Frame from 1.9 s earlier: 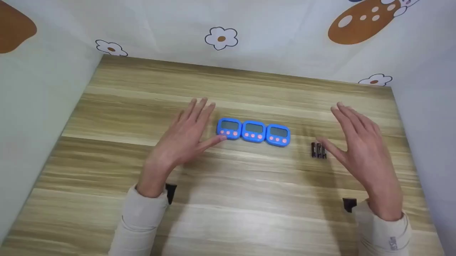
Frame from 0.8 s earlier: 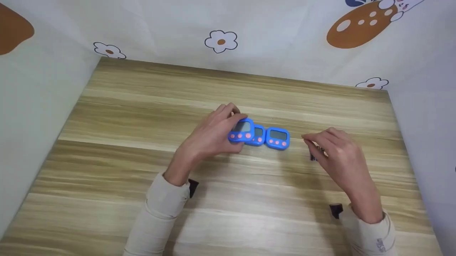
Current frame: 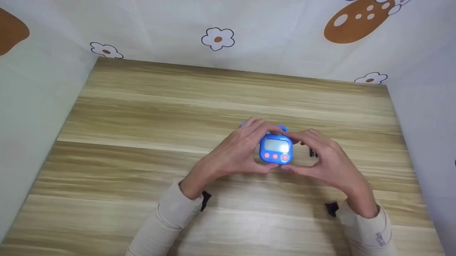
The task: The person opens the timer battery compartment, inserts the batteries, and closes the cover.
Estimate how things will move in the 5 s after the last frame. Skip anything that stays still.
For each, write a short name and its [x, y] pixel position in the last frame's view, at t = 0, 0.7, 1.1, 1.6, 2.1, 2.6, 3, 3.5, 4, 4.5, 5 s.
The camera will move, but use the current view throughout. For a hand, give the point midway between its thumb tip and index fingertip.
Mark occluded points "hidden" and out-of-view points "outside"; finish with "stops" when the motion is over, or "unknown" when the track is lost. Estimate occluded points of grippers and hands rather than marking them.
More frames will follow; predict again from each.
blue digital timer: [276, 149] [280, 149] [281, 140] [281, 138] [278, 134] [283, 142] [282, 142] [281, 144] [274, 150] stops
blue battery cover: hidden hidden hidden [281, 149] [287, 146] [293, 143] [293, 143] [292, 144] [285, 151] stops
left hand: [277, 151] [280, 152] [278, 141] [276, 142] [271, 141] [279, 147] [279, 145] [279, 146] [279, 151] [280, 145] [280, 146]
right hand: [282, 154] [285, 154] [289, 146] [293, 143] [288, 141] [291, 147] [290, 147] [288, 148] [282, 156] stops

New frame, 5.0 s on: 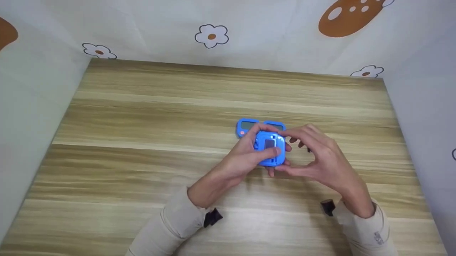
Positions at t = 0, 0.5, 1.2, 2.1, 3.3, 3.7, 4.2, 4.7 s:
blue digital timer: [269, 148] [271, 144] [273, 143] [270, 145] [259, 134] [261, 136] [262, 137] [266, 140]
blue battery cover: [281, 149] [284, 145] [288, 143] [285, 145] [292, 145] [291, 163] stops
left hand: [277, 142] [278, 144] [278, 147] [278, 140] [265, 129] [267, 130] [267, 131] [270, 135]
right hand: [276, 154] [283, 149] [287, 148] [284, 150] [292, 148] [290, 165] [298, 157] [307, 147]

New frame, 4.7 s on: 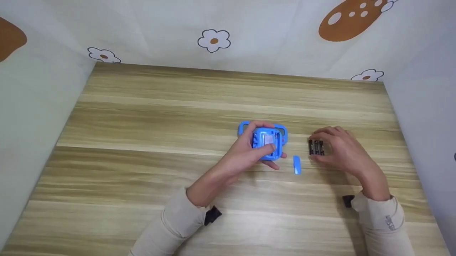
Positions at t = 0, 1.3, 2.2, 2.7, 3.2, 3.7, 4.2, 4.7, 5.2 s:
black battery: [311, 147] [278, 146] [280, 144] stops
right hand: [309, 150] [279, 150] [282, 148] [283, 147] [283, 147] [280, 147] [295, 149] [295, 166] [295, 168]

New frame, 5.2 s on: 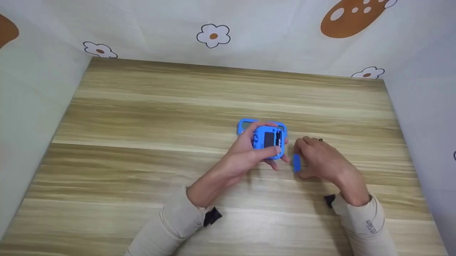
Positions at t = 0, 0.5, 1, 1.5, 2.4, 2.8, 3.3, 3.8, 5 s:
blue battery cover: [296, 164] [292, 149] [287, 148] [284, 145] [282, 145] [281, 143] [279, 145] [281, 144] [276, 155]
left hand: [276, 139] [273, 134] [276, 139] [277, 142] [275, 140] [274, 138] [275, 138] [271, 137] [271, 150]
right hand: [294, 166] [291, 154] [287, 151] [283, 149] stops

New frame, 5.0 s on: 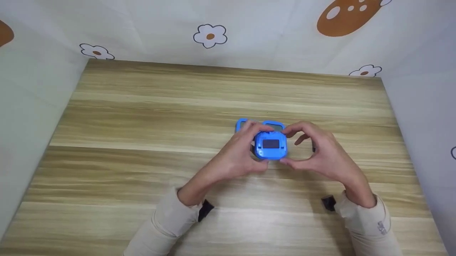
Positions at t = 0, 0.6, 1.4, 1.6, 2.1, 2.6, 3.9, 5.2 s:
blue digital timer: [271, 145] [270, 141] [249, 139] [231, 133] [221, 131] [221, 130] [215, 129] [215, 129]
blue digital timer: [242, 125] [242, 125] [242, 125] [242, 125] [242, 125] [242, 125] [243, 130] [253, 139]
left hand: [269, 150] [268, 144] [249, 141] [230, 134] [220, 132] [219, 131] [246, 129] [262, 136]
right hand: [280, 149] [276, 145] [257, 142] [238, 135] [227, 133] [226, 132] [256, 131] [270, 140]

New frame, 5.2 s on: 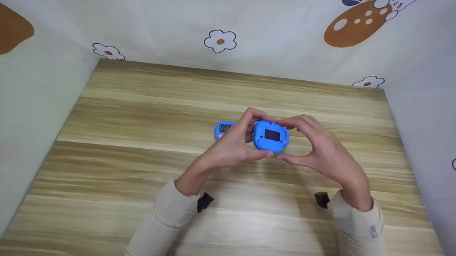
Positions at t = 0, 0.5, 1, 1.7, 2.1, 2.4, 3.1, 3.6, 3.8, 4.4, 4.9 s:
blue battery cover: [269, 146] [274, 145] [279, 141] [279, 140] [275, 142] [276, 142] [277, 143] [276, 144] [275, 143] [278, 142] [300, 134]
right hand: [276, 144] [281, 142] [274, 146] [275, 145] [271, 145] [271, 145] [272, 146] [271, 146] [271, 146] [277, 146] [299, 141]

